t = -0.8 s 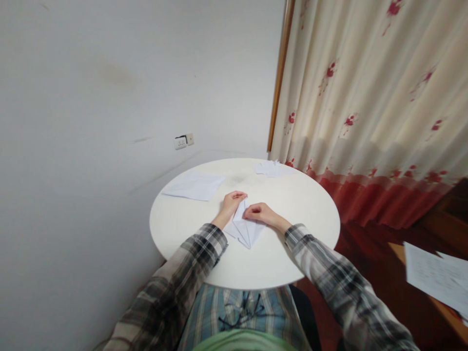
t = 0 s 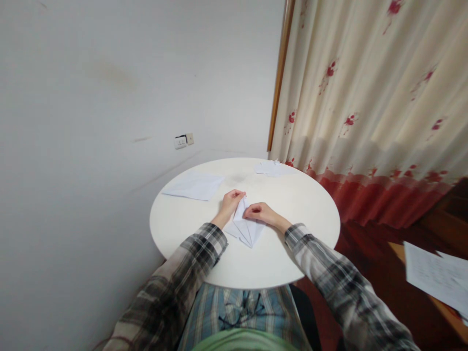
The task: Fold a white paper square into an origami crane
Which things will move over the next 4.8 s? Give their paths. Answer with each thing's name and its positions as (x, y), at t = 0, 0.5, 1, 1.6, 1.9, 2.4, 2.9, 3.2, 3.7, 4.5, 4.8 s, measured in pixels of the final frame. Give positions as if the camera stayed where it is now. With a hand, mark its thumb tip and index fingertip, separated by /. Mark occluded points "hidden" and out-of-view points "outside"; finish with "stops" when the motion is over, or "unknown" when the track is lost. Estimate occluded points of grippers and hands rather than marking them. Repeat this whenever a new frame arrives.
partly folded white origami paper: (246, 224) (246, 224) (245, 224) (246, 224) (245, 224) (248, 212) (253, 207) stops
left hand: (246, 194)/(245, 196) (248, 195)/(246, 194) (248, 195)/(246, 195) (250, 196)/(248, 195) (250, 197)/(248, 197) (245, 196)/(242, 189) (254, 207)/(257, 206) (248, 205)/(253, 204) (244, 204)/(248, 204) (248, 202)/(251, 203) (249, 203)/(252, 202)
right hand: (245, 217)/(245, 218) (246, 217)/(245, 218) (245, 217)/(245, 218) (246, 216)/(245, 218) (246, 217)/(245, 218) (252, 206)/(249, 207) (260, 202)/(255, 202) (261, 202)/(257, 201) (257, 207)/(255, 204) (254, 204)/(253, 201) (256, 202)/(255, 205)

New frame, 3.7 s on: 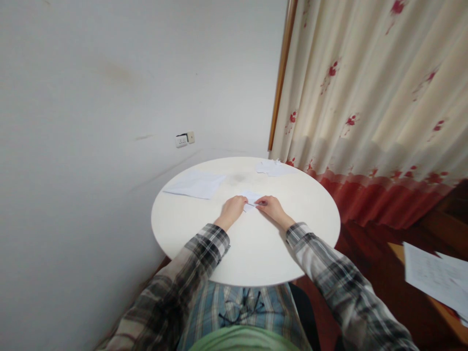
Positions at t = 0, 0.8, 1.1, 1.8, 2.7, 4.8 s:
left hand: (245, 203)/(249, 204) (249, 202)/(252, 203) (250, 203)/(253, 202) (251, 204)/(252, 203) (248, 204)/(254, 205) (244, 195)/(247, 186)
right hand: (257, 207)/(256, 204) (255, 204)/(254, 201) (257, 202)/(256, 205) (257, 204)/(255, 204) (260, 206)/(254, 204) (261, 196)/(263, 191)

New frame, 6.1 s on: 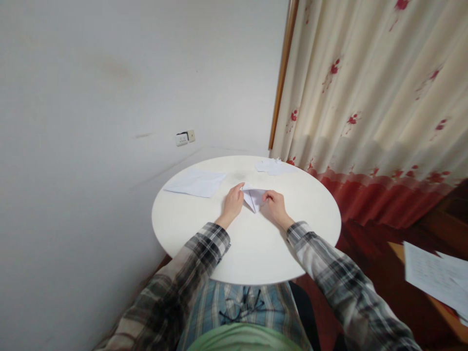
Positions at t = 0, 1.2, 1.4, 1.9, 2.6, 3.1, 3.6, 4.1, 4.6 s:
left hand: (240, 193)/(245, 185) (240, 191)/(242, 189) (240, 189)/(242, 187) (250, 199)/(258, 195) (253, 205)/(256, 198) (258, 209)/(252, 188) (258, 211)/(254, 189) (258, 210)/(255, 190) (256, 206)/(255, 196)
right hand: (270, 201)/(263, 202) (268, 199)/(260, 200) (263, 201)/(254, 198) (261, 199)/(256, 188) (270, 201)/(260, 193) (265, 198)/(260, 191) (264, 199)/(259, 192) (263, 199)/(259, 192) (268, 197)/(262, 192)

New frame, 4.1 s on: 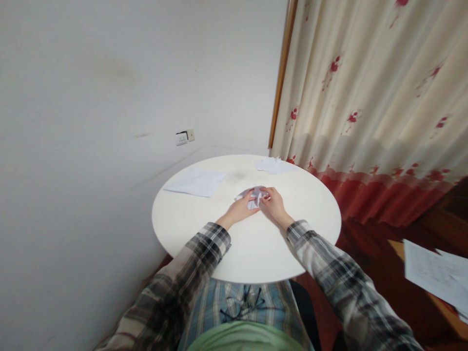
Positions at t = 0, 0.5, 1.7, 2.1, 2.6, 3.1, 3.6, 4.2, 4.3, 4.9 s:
left hand: (259, 209)/(255, 189) (256, 205)/(255, 195) (253, 205)/(256, 204) (252, 205)/(256, 200) (256, 208)/(256, 205) (256, 209)/(258, 204) (256, 208)/(258, 207) (258, 208)/(257, 205) (258, 206)/(255, 203) (254, 196)/(252, 200)
right hand: (263, 198)/(259, 191) (268, 196)/(262, 191) (264, 198)/(266, 197) (263, 194)/(264, 196) (261, 197)/(265, 199) (260, 196)/(260, 200) (265, 197)/(257, 196) (262, 195)/(261, 195) (260, 196)/(261, 196) (253, 205)/(257, 197)

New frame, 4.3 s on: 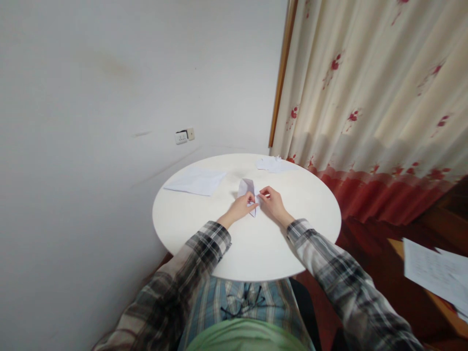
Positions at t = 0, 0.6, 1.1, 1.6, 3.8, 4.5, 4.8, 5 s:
left hand: (257, 205)/(255, 202) (254, 195)/(252, 199) (257, 200)/(255, 197) (258, 202)/(254, 200) (250, 204)/(254, 203) (244, 200)/(249, 200) stops
right hand: (260, 195)/(261, 195) (253, 204)/(257, 196) (250, 212)/(253, 192) stops

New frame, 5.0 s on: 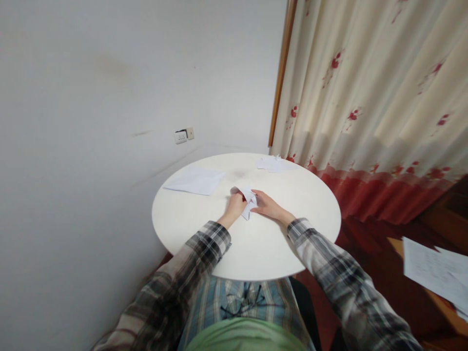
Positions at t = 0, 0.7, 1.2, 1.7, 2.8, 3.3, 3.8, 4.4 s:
partly folded white origami paper: (247, 200) (250, 200) (254, 201) (255, 202) (254, 207) (252, 208) (251, 210) (248, 208)
left hand: (246, 200)/(249, 197) (252, 204)/(253, 200) (252, 200)/(254, 197) (252, 202)/(260, 193) (255, 198)/(260, 195) (259, 199)/(258, 188) (258, 201)/(258, 198) (251, 191)/(251, 191)
right hand: (251, 211)/(250, 191) (256, 200)/(254, 196) (267, 199)/(260, 197) (266, 199)/(259, 197) (264, 200)/(258, 197) (259, 201)/(256, 199) (257, 202)/(256, 203) (254, 200)/(259, 208)

